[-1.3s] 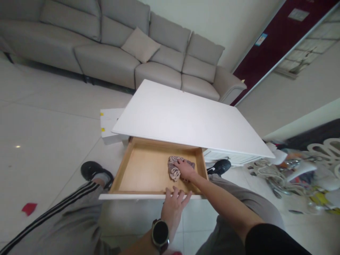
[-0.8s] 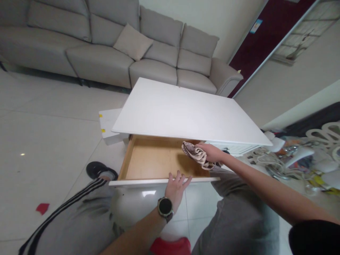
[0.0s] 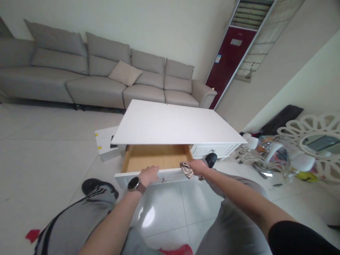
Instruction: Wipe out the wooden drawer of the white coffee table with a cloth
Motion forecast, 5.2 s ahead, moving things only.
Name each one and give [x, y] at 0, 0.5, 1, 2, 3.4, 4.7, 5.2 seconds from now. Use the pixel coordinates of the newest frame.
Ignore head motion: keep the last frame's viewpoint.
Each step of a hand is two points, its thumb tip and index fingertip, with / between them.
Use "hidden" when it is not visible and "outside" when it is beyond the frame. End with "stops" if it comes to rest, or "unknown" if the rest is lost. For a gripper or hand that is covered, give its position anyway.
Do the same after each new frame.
brown and cream patterned cloth: [188, 169] [186, 168] [185, 170] [189, 166] [189, 167] [128, 187] [139, 184]
left hand: [157, 177]/[158, 172] [164, 181]/[166, 173] [166, 177]/[172, 169] [173, 171]/[174, 174] [191, 184]/[192, 171] unknown
right hand: [192, 170]/[187, 166] [189, 171]/[188, 167] [188, 170]/[186, 166] [191, 167]/[191, 169] [191, 168]/[190, 170] [130, 188]/[132, 187] unknown

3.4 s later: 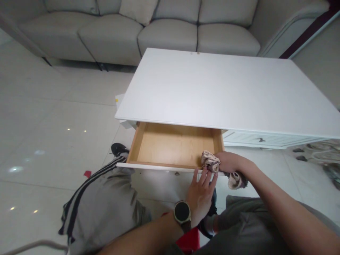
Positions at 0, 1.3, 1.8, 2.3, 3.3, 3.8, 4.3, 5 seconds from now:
brown and cream patterned cloth: [214, 164] [135, 170] [147, 170] [159, 170] [222, 172] [225, 170] [222, 166] [220, 147]
right hand: [216, 167]/[215, 168] [136, 173]/[140, 171] unknown

